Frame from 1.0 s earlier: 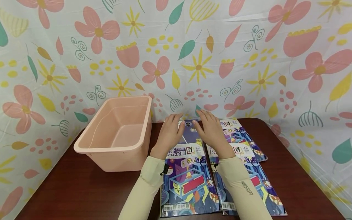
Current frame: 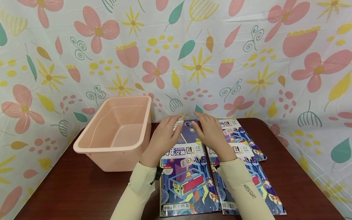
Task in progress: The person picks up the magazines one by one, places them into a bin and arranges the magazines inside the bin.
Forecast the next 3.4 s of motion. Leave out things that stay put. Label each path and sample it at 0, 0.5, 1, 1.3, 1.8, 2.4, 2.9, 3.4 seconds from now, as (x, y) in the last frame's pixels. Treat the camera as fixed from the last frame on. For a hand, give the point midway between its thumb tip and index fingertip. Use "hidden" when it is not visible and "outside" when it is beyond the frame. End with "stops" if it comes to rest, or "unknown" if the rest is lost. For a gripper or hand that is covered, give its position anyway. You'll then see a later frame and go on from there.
left hand: (188, 120) (180, 121) (168, 121) (160, 122) (141, 125) (117, 124) (92, 118) (79, 114)
right hand: (199, 118) (199, 119) (200, 121) (201, 122) (204, 125) (209, 129) unknown

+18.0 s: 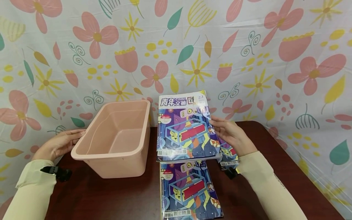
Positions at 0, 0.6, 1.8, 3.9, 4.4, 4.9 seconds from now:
purple and blue illustrated magazine: (185, 125) (185, 124) (163, 116) (129, 118) (127, 120) (124, 122)
right hand: (217, 118) (214, 117) (194, 109) (161, 109) (157, 111) (154, 114)

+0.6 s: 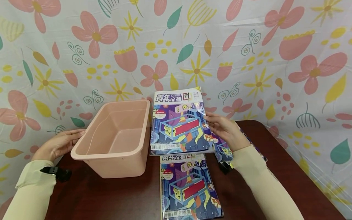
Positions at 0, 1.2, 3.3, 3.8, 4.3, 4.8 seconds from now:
purple and blue illustrated magazine: (180, 120) (158, 112) (124, 113) (122, 115) (119, 118) (118, 120)
right hand: (209, 114) (189, 106) (156, 105) (152, 107) (149, 110) (147, 111)

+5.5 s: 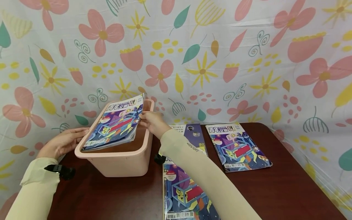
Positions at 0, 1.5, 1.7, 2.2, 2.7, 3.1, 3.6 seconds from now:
purple and blue illustrated magazine: (117, 123) (128, 146) stops
right hand: (145, 113) (148, 113) (150, 113) (162, 112) (176, 113) (184, 116) (193, 121)

